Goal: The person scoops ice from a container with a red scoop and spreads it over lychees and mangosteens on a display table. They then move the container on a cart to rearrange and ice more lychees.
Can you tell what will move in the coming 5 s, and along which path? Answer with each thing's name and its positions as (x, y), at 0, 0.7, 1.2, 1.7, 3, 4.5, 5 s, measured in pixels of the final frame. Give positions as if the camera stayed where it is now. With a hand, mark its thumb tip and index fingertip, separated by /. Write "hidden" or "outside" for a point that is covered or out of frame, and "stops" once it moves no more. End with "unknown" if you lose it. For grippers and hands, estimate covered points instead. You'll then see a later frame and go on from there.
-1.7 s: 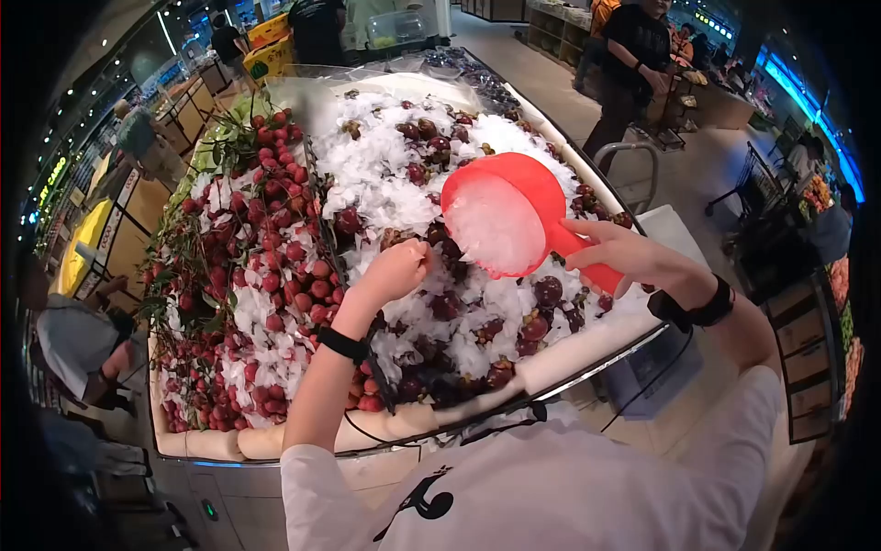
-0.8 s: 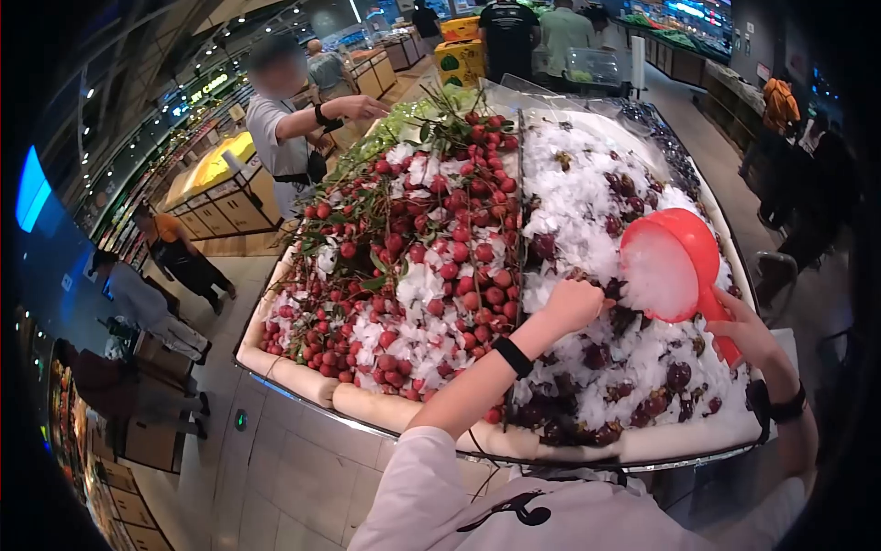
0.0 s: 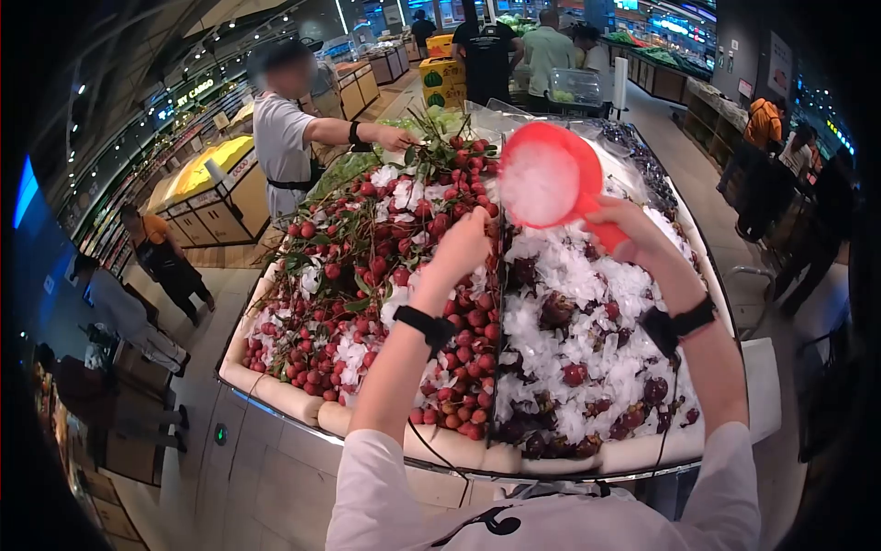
red plastic scoop: (553, 178) (508, 159) (515, 180) (499, 262) (471, 335) (548, 267) (682, 272)
left hand: (484, 236)/(484, 223) (442, 274)/(440, 271) (406, 303)/(389, 312) (410, 332)/(403, 339) (422, 389)/(413, 380) (465, 318)/(464, 310) (444, 356)/(444, 339)
right hand: (590, 212)/(585, 206) (521, 196)/(521, 188) (538, 222)/(536, 214) (539, 311)/(534, 269) (523, 391)/(512, 336) (592, 343)/(590, 287) (676, 348)/(690, 306)

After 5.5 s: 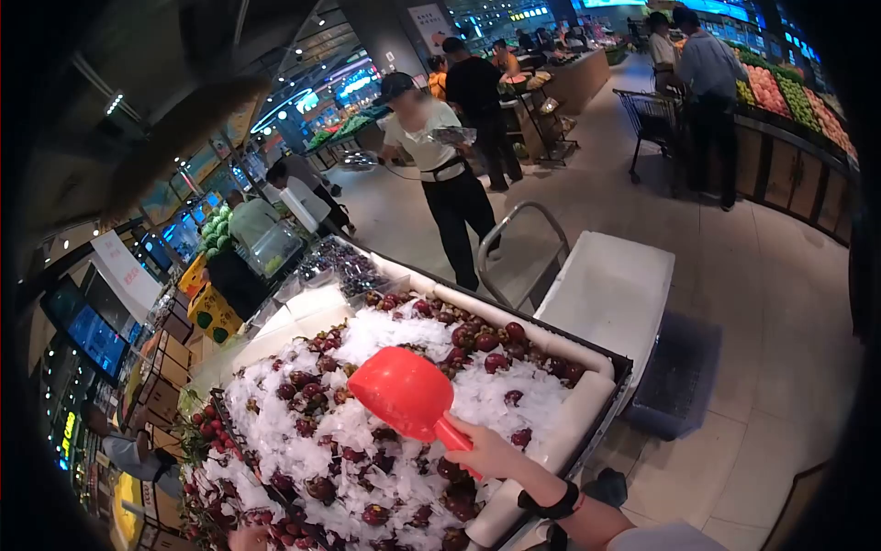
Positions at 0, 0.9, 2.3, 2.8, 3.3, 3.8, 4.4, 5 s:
red plastic scoop: (405, 394) (644, 252) hidden (595, 283) (597, 302) (599, 324) (633, 323) (657, 330)
white foam box: (608, 306) (608, 306) (608, 306) (608, 306) (608, 306) (608, 306) (616, 322) (639, 320)
left hand: (259, 531)/(255, 517) (520, 377)/(516, 355) unknown
right hand: (448, 456)/(448, 412) (655, 276)/(659, 267) unknown

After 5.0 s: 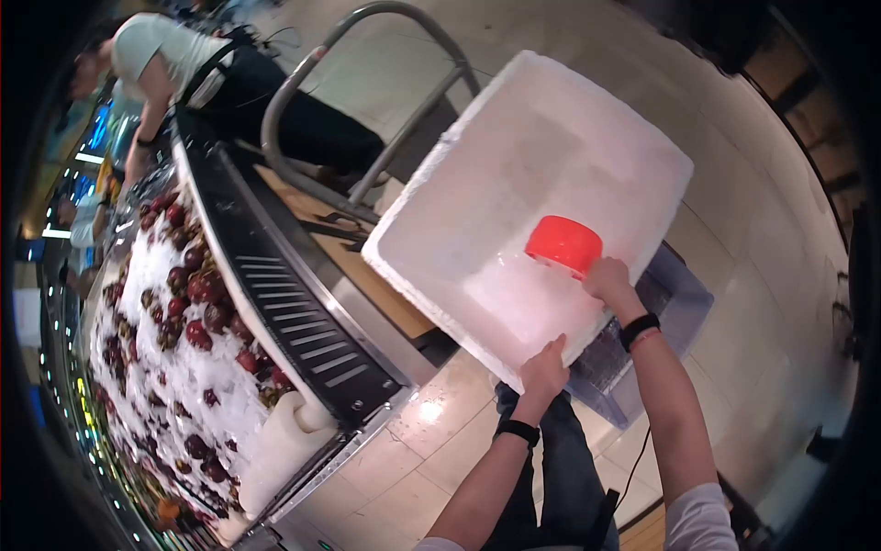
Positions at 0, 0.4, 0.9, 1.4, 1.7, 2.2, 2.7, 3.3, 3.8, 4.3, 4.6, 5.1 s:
red plastic scoop: (564, 247) (608, 288) (645, 333) (669, 372) (677, 386) (654, 442) (651, 463) (571, 506) outside outside outside outside
white foam box: (530, 220) (586, 252) (642, 319) (642, 319) (706, 368) (700, 427) (648, 495) outside outside outside outside outside
metal platform cart: (399, 138) (399, 138) (399, 138) (508, 212) (536, 243) (563, 311) (572, 318) (505, 433) (454, 484) (403, 508) (383, 524) (369, 538)
blue plastic crate: (647, 337) (647, 337) (647, 337) (647, 337) (752, 429) (736, 489) outside outside outside outside outside outside
left hand: (564, 369)/(561, 335) (606, 404)/(604, 370) (550, 407)/(554, 377) (477, 267)/(432, 231) (508, 284)/(494, 291) (530, 442)/(519, 439) (486, 488)/(469, 472) outside outside outside outside outside
right hand: (589, 280)/(595, 277) (629, 323)/(632, 317) (658, 371)/(662, 360) (679, 412)/(681, 387) (681, 423)/(690, 399) (642, 481)/(659, 461) (634, 493)/(655, 476) (557, 518)/(556, 517) outside outside outside outside

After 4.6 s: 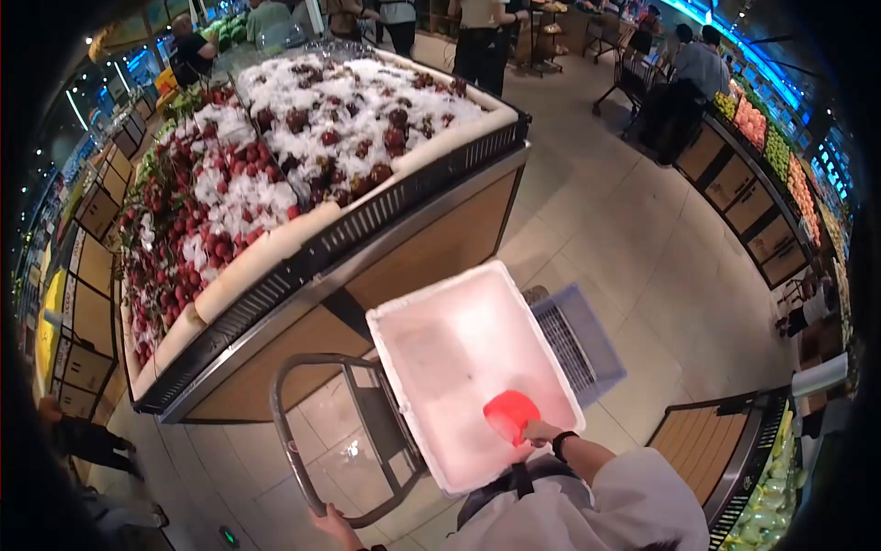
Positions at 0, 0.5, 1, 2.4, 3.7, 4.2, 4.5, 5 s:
red plastic scoop: (512, 416) (502, 405) (473, 423) (414, 442) (336, 472) stops
white foam box: (472, 375) (421, 386) (396, 397) (409, 397) (396, 423) (398, 420) (391, 420) (354, 436)
metal platform cart: (369, 430) (332, 453) (319, 459) (315, 452) hidden (305, 457) (305, 462) (273, 475)
blue plastic crate: (575, 344) (550, 349) (537, 353) (535, 355) (514, 370) (514, 370) (514, 370) (479, 390)
left hand: (329, 505)/(322, 504) (296, 527)/(293, 527) (282, 534)/(279, 533) (287, 537)/(282, 532) unknown
right hand: (525, 442)/(524, 443) (503, 434)/(513, 416) (471, 450)/(477, 431) (389, 466)/(388, 466) unknown

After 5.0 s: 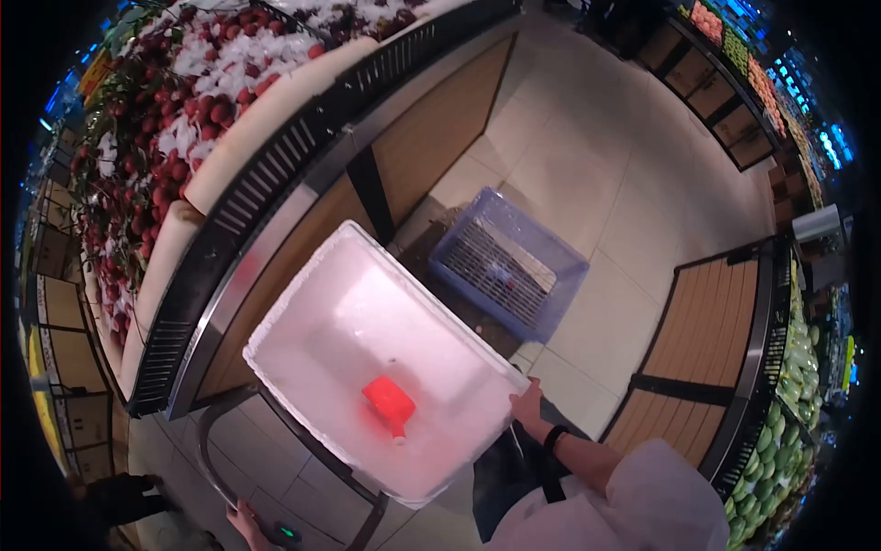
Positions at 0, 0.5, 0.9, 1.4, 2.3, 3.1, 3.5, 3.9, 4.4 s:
white foam box: (383, 361) (360, 383) (358, 382) (361, 385) (357, 399) (357, 397) (357, 397) (348, 388) (364, 382)
metal platform cart: (303, 448) (285, 461) (291, 472) (290, 468) (286, 462) (286, 472) stops
blue plastic crate: (508, 264) (489, 283) (477, 290) (457, 305) (422, 410) (466, 308) stops
left hand: (241, 500)/(242, 503) (224, 502)/(227, 509) (225, 502)/(227, 507) (224, 502)/(226, 506) (224, 506)/(219, 502) (220, 518)/(226, 511) (159, 466)/(164, 461) (257, 472)/(269, 460) (307, 455)/(319, 446)
right hand: (511, 397)/(530, 379) (483, 426)/(506, 409) (486, 424)/(506, 406) (490, 418)/(507, 400) (454, 473)/(478, 455) (356, 537)/(364, 529) (331, 498)/(338, 491) (359, 466)/(361, 457) (439, 436)/(441, 429)

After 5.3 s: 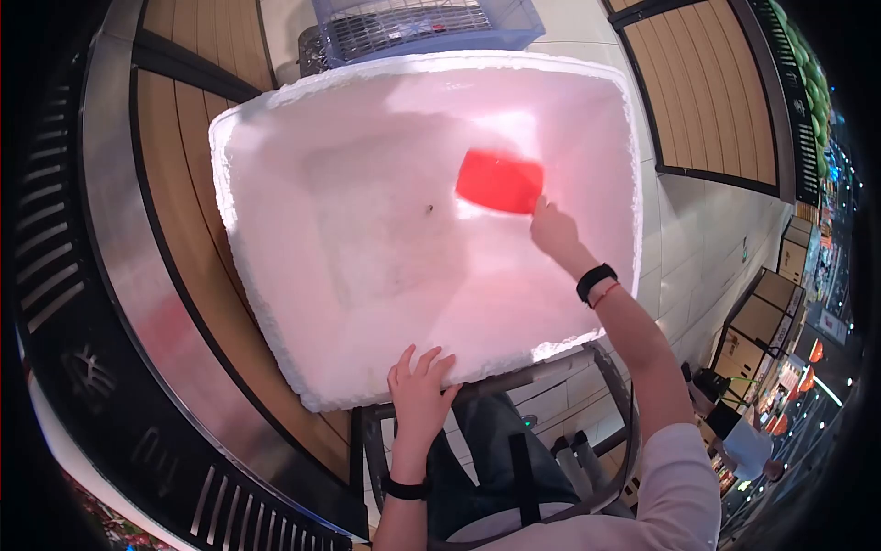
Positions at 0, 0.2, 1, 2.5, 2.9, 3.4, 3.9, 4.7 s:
red plastic scoop: (501, 183) (514, 149) (364, 258) hidden hidden hidden hidden hidden
white foam box: (427, 220) (421, 221) (415, 225) outside stops
left hand: (456, 385)/(450, 359) (455, 385)/(449, 358) (451, 386)/(448, 360) outside outside outside outside outside
right hand: (539, 221)/(544, 197) (540, 195)/(549, 179) (384, 291)/(390, 292) unknown

